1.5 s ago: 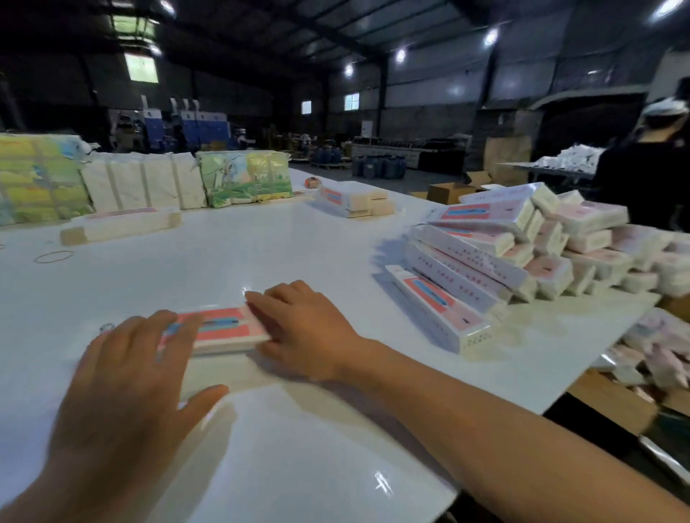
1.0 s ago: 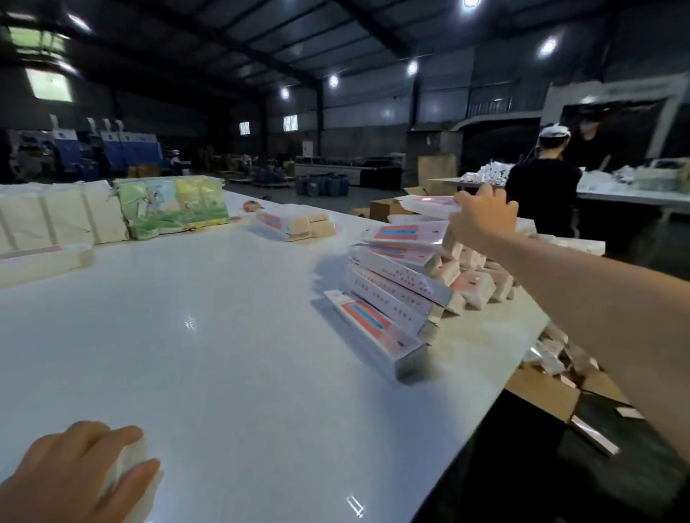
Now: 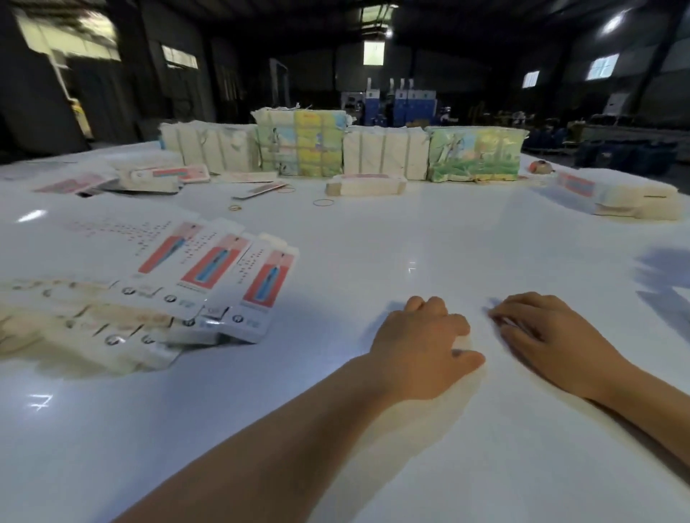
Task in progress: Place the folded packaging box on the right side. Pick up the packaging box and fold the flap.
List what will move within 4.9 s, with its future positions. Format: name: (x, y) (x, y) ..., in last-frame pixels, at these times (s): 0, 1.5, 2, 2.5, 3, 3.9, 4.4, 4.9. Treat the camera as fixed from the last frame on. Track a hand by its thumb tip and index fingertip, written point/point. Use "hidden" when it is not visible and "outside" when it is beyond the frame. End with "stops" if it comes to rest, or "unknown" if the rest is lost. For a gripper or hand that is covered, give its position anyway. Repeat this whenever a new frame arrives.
white and pink toothbrush box: (257, 286) (347, 231) (463, 314) (443, 325) (431, 323) (426, 310) (423, 320) (436, 312)
left hand: (478, 344)/(464, 325) (331, 253)/(334, 253) (416, 340)/(455, 307) (493, 352)/(442, 293) (490, 344)/(430, 312) (484, 328)/(419, 304) (490, 339)/(430, 310) (521, 326)/(450, 284)
right hand: (504, 325)/(487, 320) (506, 322)/(491, 322) (541, 302)/(524, 311) (528, 306)/(514, 301) (554, 283)/(544, 274) (518, 299)/(518, 266) (517, 308)/(501, 307) (524, 281)/(514, 293)

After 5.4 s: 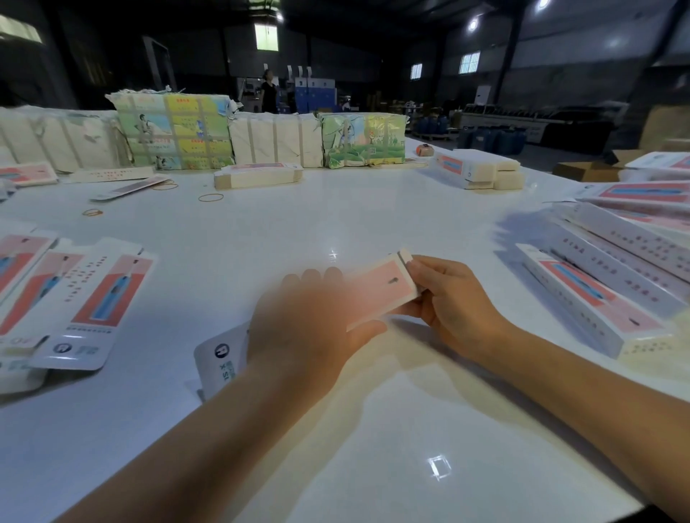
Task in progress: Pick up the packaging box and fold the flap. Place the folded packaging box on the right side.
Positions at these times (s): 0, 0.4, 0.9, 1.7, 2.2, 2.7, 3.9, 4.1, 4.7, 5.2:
white and pink toothbrush box: (323, 308) (322, 311) (320, 311) (316, 317) outside hidden hidden hidden hidden hidden
white and pink toothbrush box: (99, 302) (99, 302) (99, 302) hidden hidden hidden (87, 309) (87, 313) (184, 272) (322, 336)
left hand: (387, 322)/(335, 275) (385, 328)/(336, 271) (386, 319)/(325, 301) (370, 341)/(321, 297) unknown
right hand: (402, 264)/(378, 279) (412, 287)/(380, 288) (398, 276)/(393, 294) (391, 322)/(359, 266) outside outside (401, 319)/(383, 315) (400, 320)/(385, 320) (395, 310)/(380, 306) (420, 293)/(395, 297)

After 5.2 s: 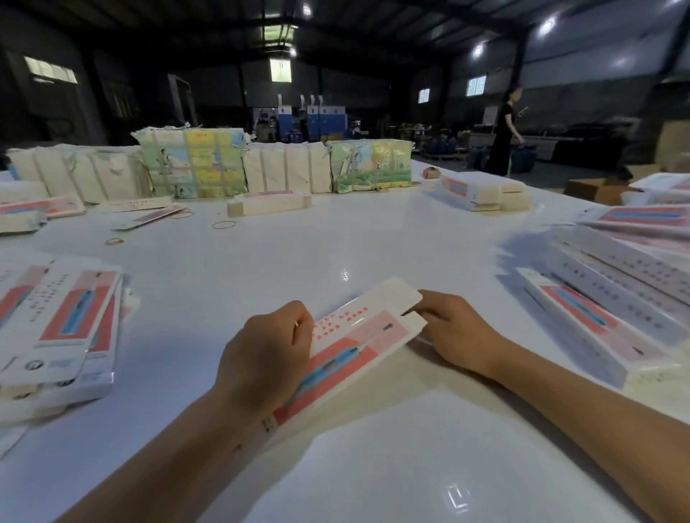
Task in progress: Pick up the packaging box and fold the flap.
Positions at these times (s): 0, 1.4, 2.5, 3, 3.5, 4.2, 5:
white and pink toothbrush box: (323, 358) (317, 325) (316, 317) (318, 326) (320, 330) (326, 332) (325, 334)
left hand: (309, 311)/(302, 333) (365, 344)/(328, 284) (363, 326)/(317, 302) (375, 332)/(322, 322) (374, 349)/(325, 335) (389, 350)/(344, 307) (371, 363)/(325, 337)
right hand: (421, 314)/(396, 319) (389, 321)/(373, 301) (407, 280)/(406, 274) (390, 292)/(396, 254) (392, 296)/(389, 298) (389, 289)/(384, 308) (407, 297)/(379, 285)

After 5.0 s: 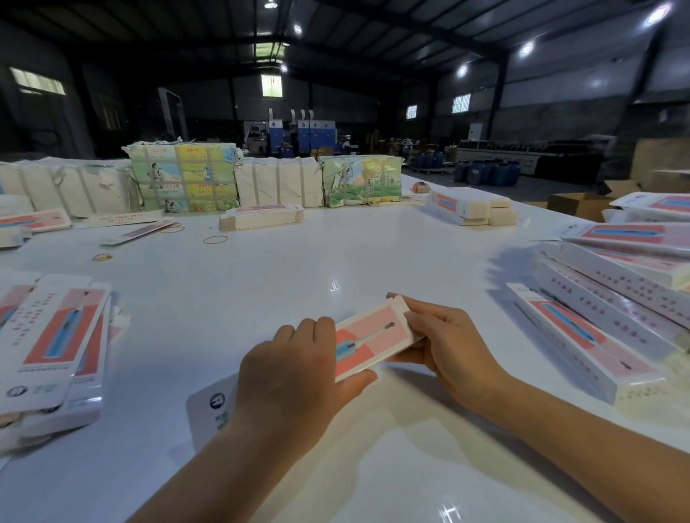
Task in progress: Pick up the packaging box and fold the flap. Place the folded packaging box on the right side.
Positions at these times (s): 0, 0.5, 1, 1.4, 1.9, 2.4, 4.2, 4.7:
left hand: (370, 386)/(323, 359) (373, 387)/(327, 356) (375, 389)/(329, 359) (393, 380)/(345, 336) (376, 380)/(324, 358) (376, 355)/(325, 338) unknown
right hand: (404, 317)/(377, 306) (408, 312)/(394, 327) (401, 308)/(389, 327) (393, 308)/(382, 322) (394, 305)/(373, 299) (407, 302)/(376, 304) unknown

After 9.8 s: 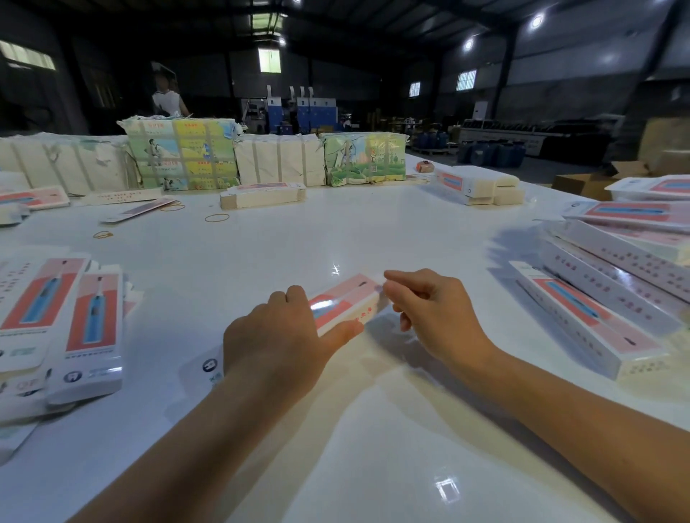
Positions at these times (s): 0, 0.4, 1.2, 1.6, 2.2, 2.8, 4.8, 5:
white and pink toothbrush box: (307, 318) (313, 325) (321, 319) (317, 329) (320, 326) (320, 330) outside outside
left hand: (356, 325)/(302, 308) (366, 346)/(319, 309) (376, 339)/(325, 306) (381, 344)/(326, 315) (374, 333)/(317, 320) (370, 345)/(313, 335) (383, 348)/(350, 333) (376, 342)/(367, 336)
right hand: (386, 283)/(378, 295) (385, 297)/(385, 271) (385, 288)/(376, 286) (385, 278)/(380, 312) (396, 299)/(373, 287) (401, 290)/(395, 312) outside (585, 114)/(574, 98)

